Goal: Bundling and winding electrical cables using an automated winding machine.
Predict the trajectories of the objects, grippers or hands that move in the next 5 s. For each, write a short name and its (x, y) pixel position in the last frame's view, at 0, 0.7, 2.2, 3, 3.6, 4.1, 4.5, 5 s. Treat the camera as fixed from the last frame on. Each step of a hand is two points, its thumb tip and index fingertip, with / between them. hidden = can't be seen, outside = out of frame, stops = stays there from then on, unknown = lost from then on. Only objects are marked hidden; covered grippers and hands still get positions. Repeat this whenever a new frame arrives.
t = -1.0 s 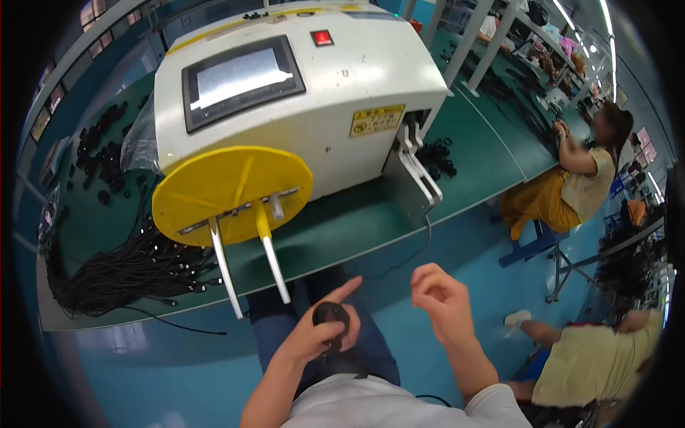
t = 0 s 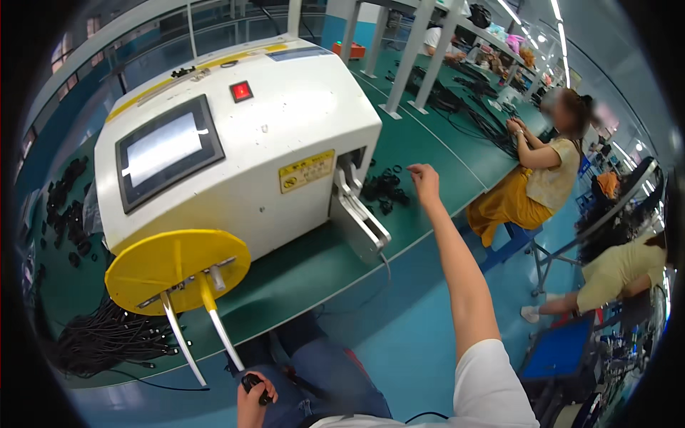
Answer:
coiled black cable: (256, 388) (278, 380) (268, 373) (239, 371) (248, 371) stops
small black cable tie band: (397, 169) (331, 345) (257, 383) (230, 379) (240, 374) (246, 372) stops
left hand: (263, 384)/(261, 378) (293, 386)/(294, 379) (277, 374)/(259, 356) (252, 397)/(241, 355) (245, 383)/(249, 368) (240, 379)/(239, 362) (239, 382)/(241, 365) (241, 381)/(241, 370)
right hand: (412, 172)/(410, 166) (346, 340)/(347, 338) (267, 377)/(262, 375) (258, 384)/(248, 380) (260, 378)/(252, 378) (264, 382)/(253, 380) stops

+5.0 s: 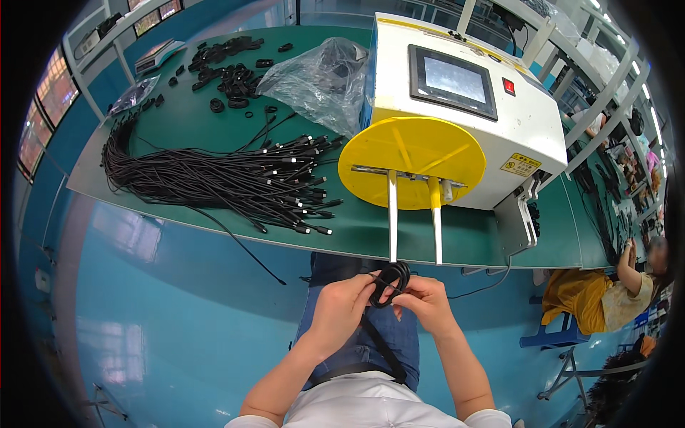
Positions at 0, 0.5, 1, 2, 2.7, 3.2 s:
coiled black cable: (390, 284) (391, 285) (376, 282) (384, 294) (378, 309) (359, 310)
left hand: (371, 288)/(376, 278) (368, 285)/(371, 276) (377, 283)/(386, 268) (379, 297)/(380, 286) (376, 304)/(374, 303) (353, 310)/(359, 309)
right hand: (394, 298)/(386, 294) (392, 295)/(385, 291) (378, 299)/(375, 292) (390, 296)/(386, 268) (385, 294)/(388, 278) (367, 301)/(359, 287)

